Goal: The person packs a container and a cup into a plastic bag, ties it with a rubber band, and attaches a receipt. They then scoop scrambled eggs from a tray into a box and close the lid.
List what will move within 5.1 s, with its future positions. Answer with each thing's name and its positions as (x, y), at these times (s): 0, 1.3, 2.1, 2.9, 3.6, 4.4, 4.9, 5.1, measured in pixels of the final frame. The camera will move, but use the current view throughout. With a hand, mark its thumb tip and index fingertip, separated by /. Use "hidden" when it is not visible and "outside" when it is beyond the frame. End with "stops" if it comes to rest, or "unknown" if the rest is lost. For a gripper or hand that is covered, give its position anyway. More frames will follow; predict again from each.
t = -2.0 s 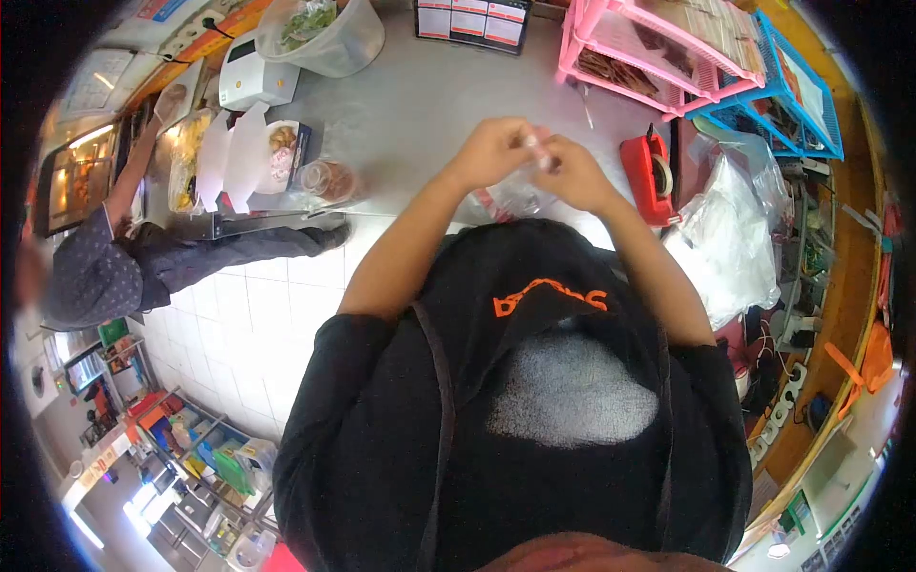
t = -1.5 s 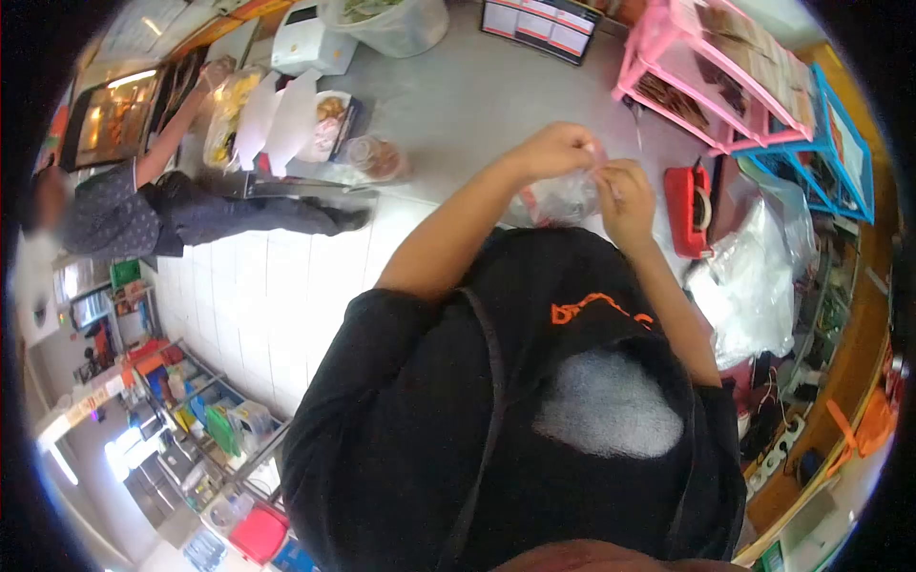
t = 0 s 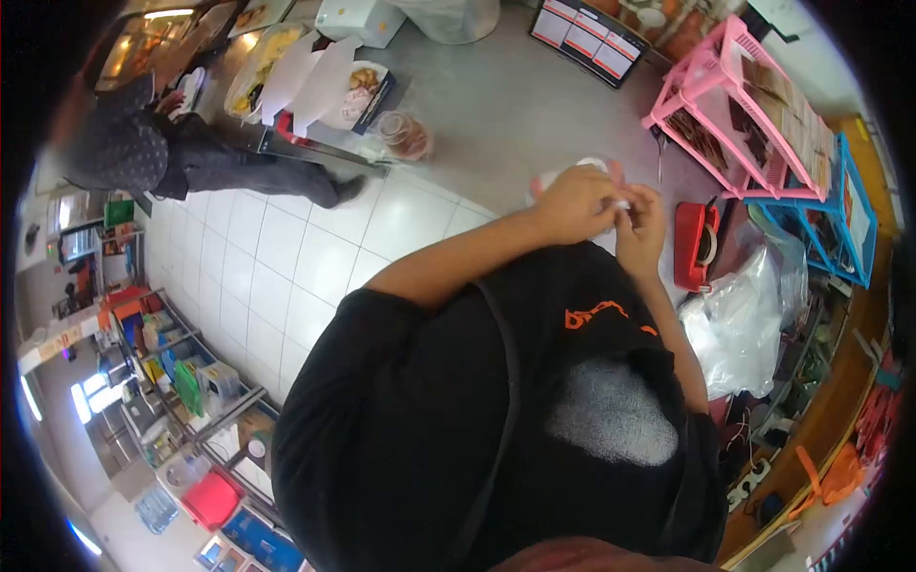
clear plastic bag with red and white food box: (575, 183) (575, 220) (565, 206) (564, 205) (566, 207) (569, 210) (586, 222) (590, 224)
bagged cup of brown drink with straw: (402, 136) (402, 136) (402, 136) (401, 134) (412, 132) (414, 128) (531, 118) (587, 124)
left hand: (616, 209)/(619, 199) (577, 198)/(575, 192) (380, 129)/(388, 95) (379, 120)/(379, 99) (403, 132)/(402, 115) (404, 96)/(409, 83) (556, 96)/(555, 82) (626, 115)/(624, 101)
right hand: (619, 201)/(620, 186) (584, 204)/(587, 201) (581, 233)/(580, 214) (583, 226)/(584, 208) (587, 221)/(584, 208) (610, 228)/(600, 217) (624, 243)/(614, 228) (627, 241)/(620, 237)

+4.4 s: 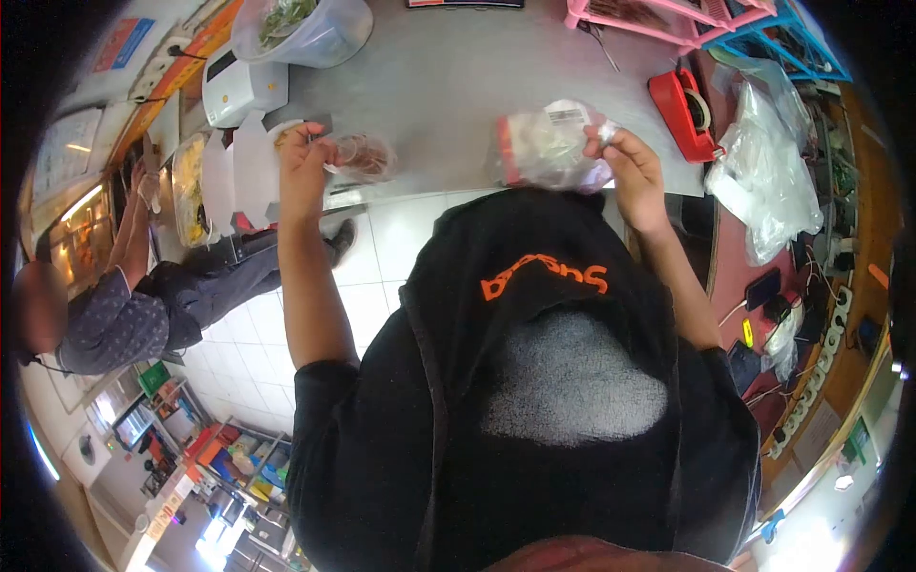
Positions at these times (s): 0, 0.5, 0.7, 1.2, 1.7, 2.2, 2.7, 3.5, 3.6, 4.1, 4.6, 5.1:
clear plastic bag with red and white food box: (552, 147) (575, 149) (580, 149) (577, 135) (591, 146) (607, 133) (607, 133) (607, 133) (607, 133) (607, 133) (607, 133) (600, 149)
bagged cup of brown drink with straw: (359, 157) (465, 81) (524, 54) (638, 85) (612, 76) (590, 69) stops
white zip tie: hidden hidden hidden hidden hidden hidden hidden hidden hidden (832, 201) (795, 178) hidden
left hand: (326, 138)/(323, 122) (471, 45)/(460, 34) (553, 24)/(542, 12) (662, 90)/(667, 82) (645, 111)/(656, 88) (627, 103)/(636, 93) (641, 107)/(650, 97) (632, 106)/(639, 86) (636, 112)/(642, 84) (637, 71)/(645, 58) (604, 49)/(608, 38) (611, 105)/(613, 75)
right hand: (605, 146)/(589, 140) (627, 153)/(609, 144) (629, 151)/(620, 149) (653, 139)/(651, 125) (684, 84)/(684, 84) (798, 142)/(798, 138) (836, 236)/(836, 239) (815, 172)/(815, 171) (824, 174)/(824, 174) (845, 213)/(845, 208) (806, 173)/(808, 166) (637, 103)/(636, 94)

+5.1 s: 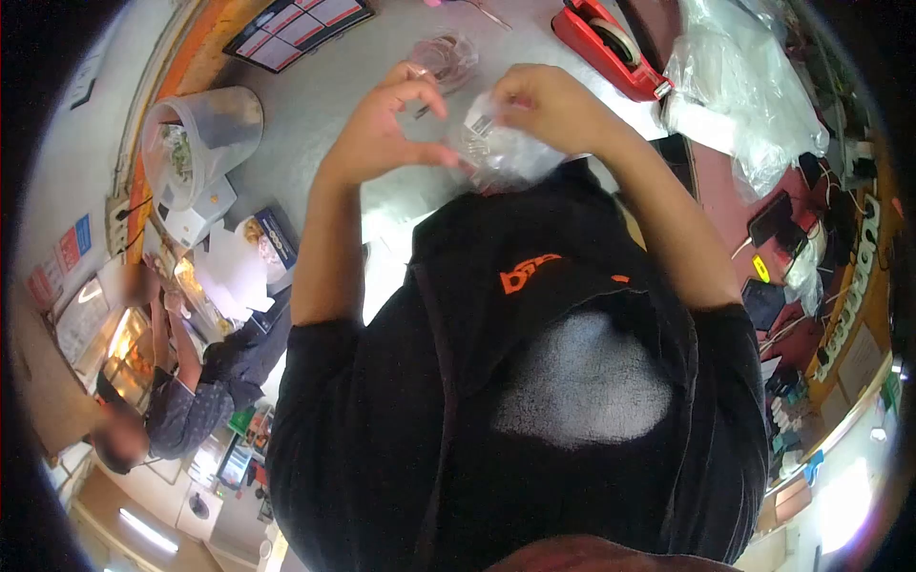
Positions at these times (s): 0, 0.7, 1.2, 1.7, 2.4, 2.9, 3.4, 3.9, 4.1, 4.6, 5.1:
clear plastic bag with red and white food box: (507, 147) (517, 130) (511, 136) (513, 139) (518, 129) (515, 129) (514, 125) (506, 118) (499, 121) stops
left hand: (451, 152)/(440, 110) (489, 127)/(482, 115) (485, 117)/(484, 103) (500, 120)/(498, 118) (490, 93)/(495, 104) (487, 96)/(492, 103) (492, 97)/(492, 98) (493, 96)/(490, 93) (481, 94)/(475, 79) (445, 74)/(454, 65) (463, 94)/(494, 70)
right hand: (498, 110)/(496, 95) (499, 111)/(508, 107) (500, 124)/(500, 115) (513, 111)/(514, 99) (611, 129)/(611, 117) (558, 131)/(570, 129) (525, 151)/(533, 152) (506, 134)/(516, 131) (502, 125)/(512, 121) (507, 119)/(519, 117) (502, 117)/(516, 114)

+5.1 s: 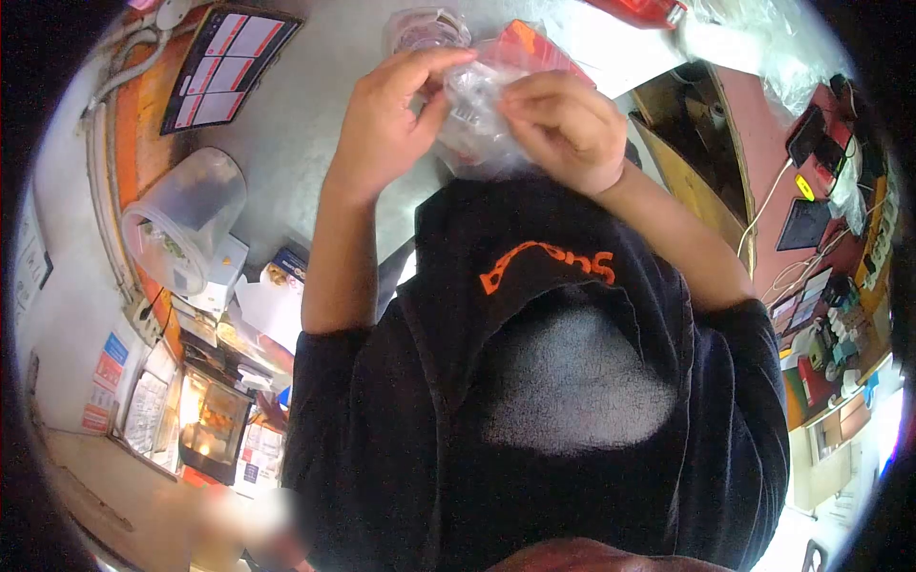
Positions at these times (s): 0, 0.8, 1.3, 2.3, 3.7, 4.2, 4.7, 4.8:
clear plastic bag with red and white food box: (498, 103) (481, 112) (463, 112) (477, 109) (457, 130) (446, 161) (456, 156) (460, 153)
bagged cup of brown drink with straw: (431, 34) (431, 34) (441, 47) (434, 36) (409, 30) (376, 36) (387, 45) (389, 43)
white zip tie: hidden (426, 72) (398, 67) (464, 73) (447, 64) hidden hidden hidden
left hand: (443, 93)/(472, 53) (417, 69)/(406, 54) (392, 56)/(373, 57) (431, 67)/(440, 59) (436, 72)/(431, 61) (438, 80)/(420, 75) (428, 91)/(411, 94) (433, 93)/(418, 92)
right hand: (504, 113)/(521, 107) (481, 88)/(485, 76) (474, 86)/(479, 71) (473, 79)/(473, 63) (456, 61)/(452, 53) (436, 70)/(440, 67) (491, 70)/(488, 62) (489, 75)/(497, 66)

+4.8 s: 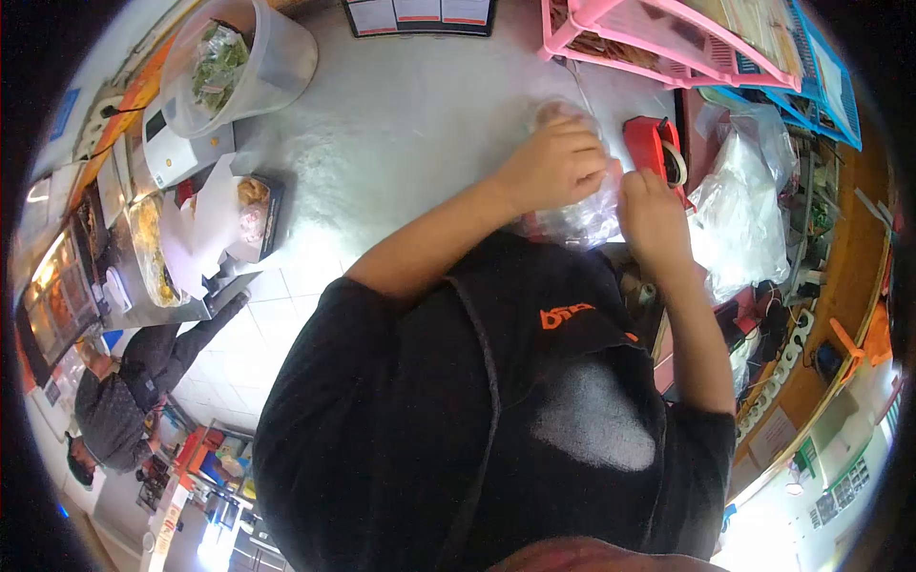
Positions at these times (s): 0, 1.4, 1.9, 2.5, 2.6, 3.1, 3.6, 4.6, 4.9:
clear plastic bag with red and white food box: (575, 212) (566, 214) (626, 274) (748, 550) (736, 564) (711, 561) (733, 549) (766, 539) (764, 531)
bagged cup of brown drink with straw: (564, 117) (594, 149) (667, 185) (793, 517) (777, 524) (746, 527) (747, 515) (780, 487) (787, 507)
white zip tie: hidden hidden (783, 285) (799, 569) outside (754, 567) (766, 556) (796, 525) (802, 521)
left hand: (604, 173)/(599, 165) (578, 154)/(611, 152) (529, 133)/(540, 121) (749, 509)/(834, 477) (736, 516)/(807, 495) (725, 523)/(761, 495) (709, 501)/(767, 476) (785, 479)/(774, 470) (787, 427)/(775, 417)
right hand: (622, 187)/(630, 186) (595, 191)/(596, 191) (732, 272)/(713, 261) (794, 566)/(796, 560) outside/(778, 569) outside/(754, 571) (764, 562)/(769, 563) (781, 542)/(786, 540) (777, 537)/(782, 537)

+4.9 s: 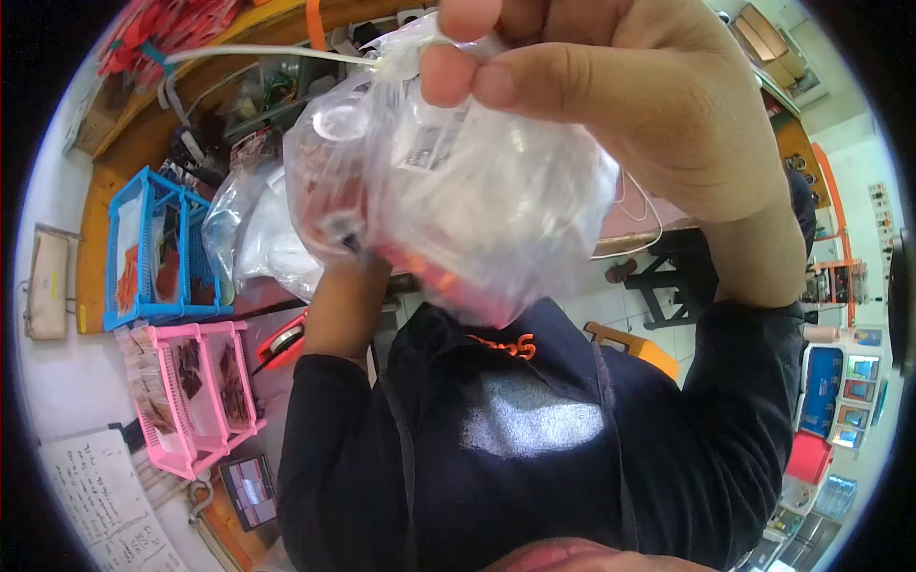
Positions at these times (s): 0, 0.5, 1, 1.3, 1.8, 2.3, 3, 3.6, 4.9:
clear plastic bag with red and white food box: (494, 193) (655, 170) (725, 166) (749, 160) (737, 165) (737, 163) (742, 131) (751, 157) (796, 143)
bagged cup of brown drink with straw: (341, 172) (632, 100) (723, 113) (742, 118) (730, 124) (731, 130) (736, 103) (740, 107) (781, 125)
white zip tie: (272, 51) (654, 69) (736, 102) (753, 112) (759, 128) (761, 140) (736, 89) (757, 92) (790, 133)
left hand: (400, 111)/(437, 103) (356, 158)/(365, 140) (710, 213)/(690, 130) (741, 212)/(746, 140) (744, 188)/(744, 157) (755, 171)/(750, 155) (759, 180)/(728, 113) (572, 120)/(550, 102) (694, 159)/(676, 132)
right hand: (534, 11)/outside (672, 109)/(676, 92) (734, 132)/(744, 121) (771, 153)/(783, 147) (777, 180)/(773, 178) (762, 187)/(762, 179) (757, 129)/(764, 134) (769, 124)/(778, 121) (791, 127)/(798, 126)

